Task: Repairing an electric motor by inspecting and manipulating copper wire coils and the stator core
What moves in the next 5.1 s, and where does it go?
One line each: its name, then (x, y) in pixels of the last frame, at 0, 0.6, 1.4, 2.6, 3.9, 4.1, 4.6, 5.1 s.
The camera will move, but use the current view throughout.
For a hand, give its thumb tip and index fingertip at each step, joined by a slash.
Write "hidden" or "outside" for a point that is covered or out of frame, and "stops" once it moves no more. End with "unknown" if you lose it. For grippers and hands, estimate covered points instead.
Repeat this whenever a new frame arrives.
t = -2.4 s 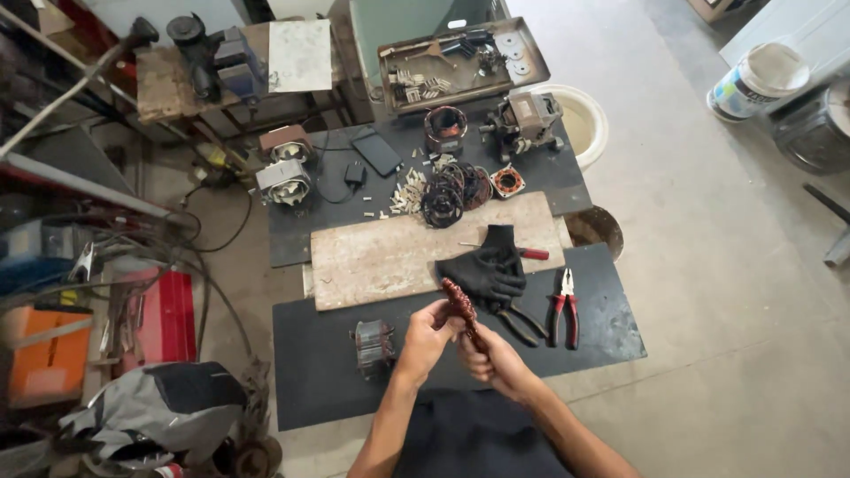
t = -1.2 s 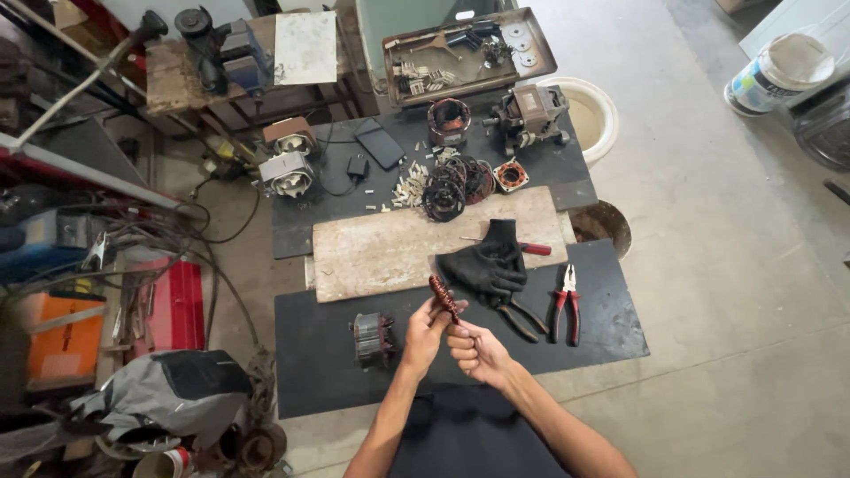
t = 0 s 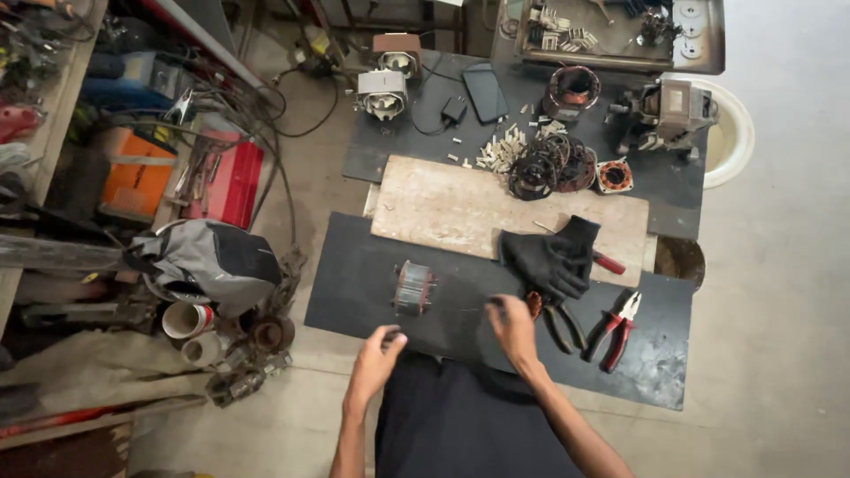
left hand: (402, 338)/(401, 329) (376, 312)/(378, 293) (369, 312)/(372, 308) (380, 315)/(388, 295) (397, 287)/(400, 280) (375, 282)/(378, 277) (380, 311)/(378, 304) (376, 303)/(375, 300)
right hand: (488, 308)/(491, 299) (433, 310)/(435, 308) (435, 313)/(437, 296) (429, 303)/(431, 294) (430, 318)/(435, 310) (437, 305)/(442, 300) (429, 300)/(434, 294) (427, 303)/(432, 297)

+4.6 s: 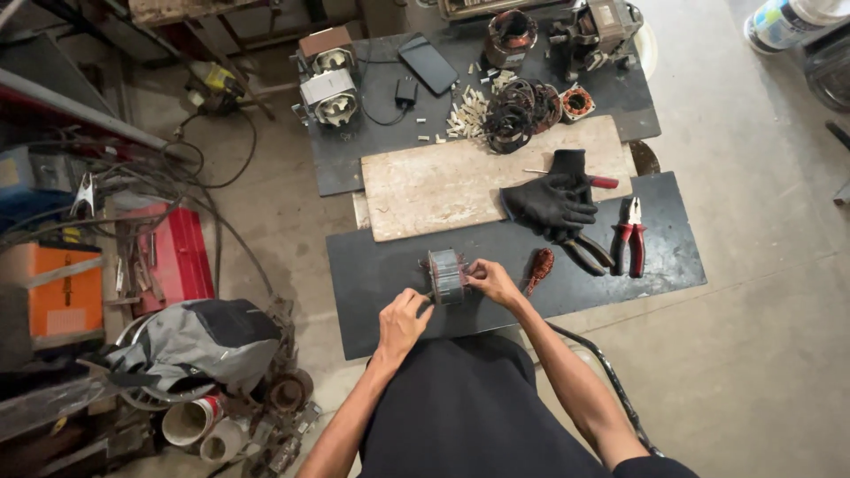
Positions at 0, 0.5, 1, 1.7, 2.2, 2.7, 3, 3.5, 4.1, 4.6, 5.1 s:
left hand: (431, 307)/(426, 302) (425, 301)/(422, 299) (434, 278)/(432, 274) (427, 305)/(425, 296) (429, 314)/(425, 295) (417, 299)/(420, 293) (423, 305)/(420, 302) (439, 283)/(439, 277) (413, 293)/(416, 283) (429, 307)/(424, 299) (431, 306)/(424, 300)
right hand: (462, 280)/(464, 273) (468, 282)/(469, 274) (469, 294)/(469, 284) (467, 271)/(468, 264) (467, 281)/(467, 272) (471, 282)/(473, 275) (472, 280)/(473, 275) (472, 296)/(473, 283) (467, 279)/(465, 269) stops

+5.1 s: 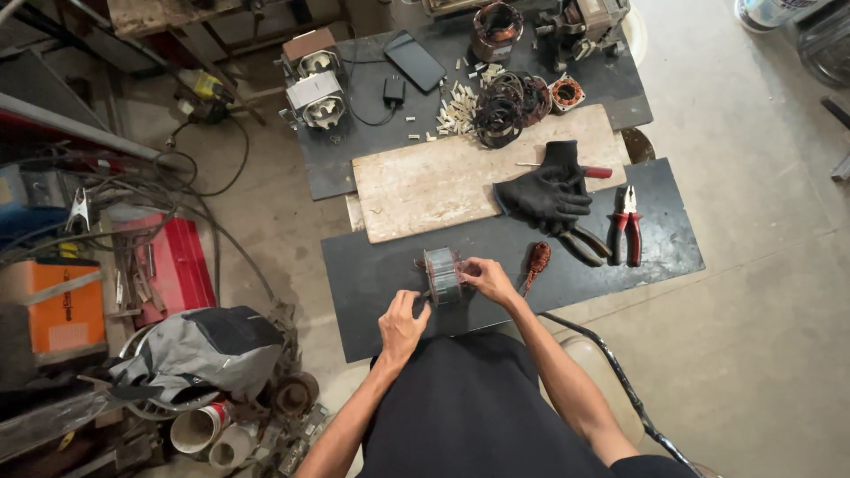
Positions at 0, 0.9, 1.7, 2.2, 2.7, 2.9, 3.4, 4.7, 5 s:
left hand: (426, 304)/(419, 298) (427, 274)/(426, 271) (413, 297)/(413, 287) (427, 302)/(424, 302) (418, 290)/(418, 286) (414, 285)/(419, 286) (420, 283)/(422, 278) (409, 283)/(410, 279) (423, 304)/(423, 297)
right hand: (458, 277)/(458, 271) (469, 282)/(469, 274) (463, 269)/(461, 262) (462, 273)/(460, 267) (464, 280)/(464, 271) (475, 278)/(479, 270) (470, 277)/(471, 272) stops

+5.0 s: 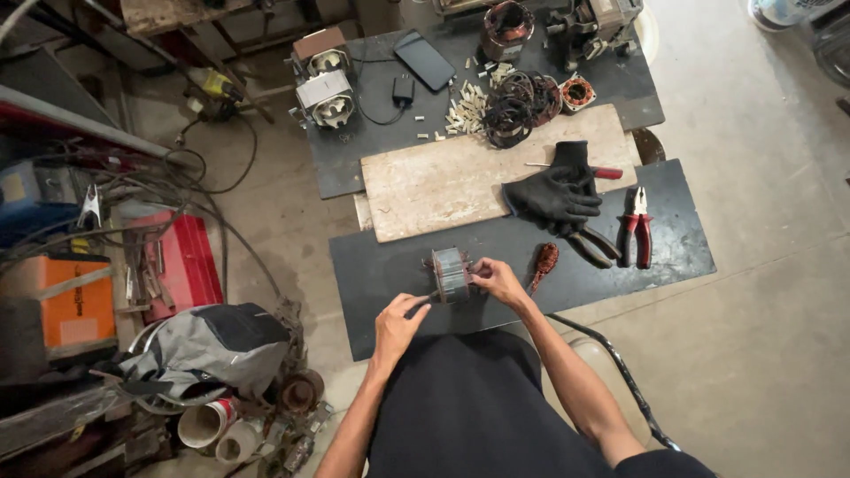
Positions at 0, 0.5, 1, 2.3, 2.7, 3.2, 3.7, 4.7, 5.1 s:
left hand: (428, 306)/(429, 299) (437, 306)/(432, 306) (429, 283)/(430, 281) (421, 290)/(420, 286) (420, 297)/(419, 293) (421, 297)/(421, 292) (430, 304)/(428, 298) (431, 273)/(430, 270) (401, 280)/(398, 274)
right hand: (471, 277)/(471, 271) (469, 278)/(469, 272) (473, 280)/(473, 271) (476, 285)/(476, 279) (484, 295)/(489, 291) (489, 296)/(492, 292) (467, 279)/(469, 275) (569, 259)/(573, 255) (572, 270)/(577, 267)

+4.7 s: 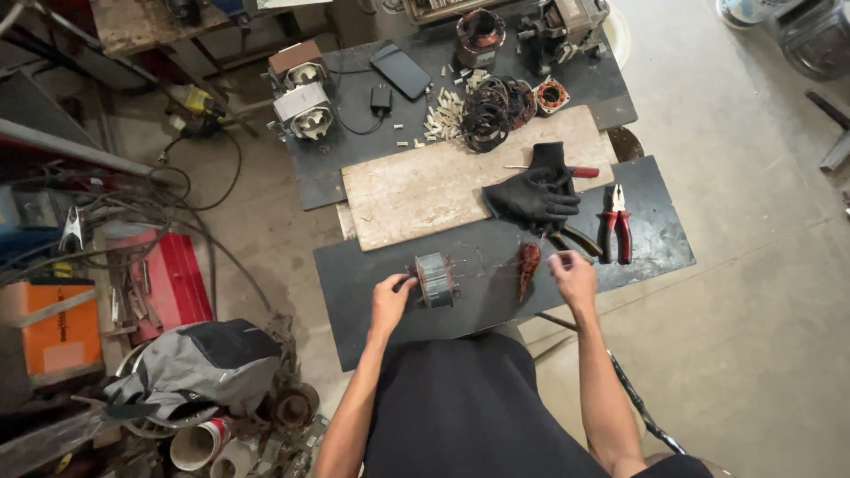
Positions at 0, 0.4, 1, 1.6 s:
twisted copper wire bundle: (527, 264) (527, 264) (725, 247) outside
left hand: (415, 278)/(414, 275) (384, 286)/(382, 280) (434, 234)/(425, 225) (617, 243)/(604, 239)
right hand: (550, 257)/(554, 254) (554, 269)/(559, 265) (701, 247)/(717, 232) outside

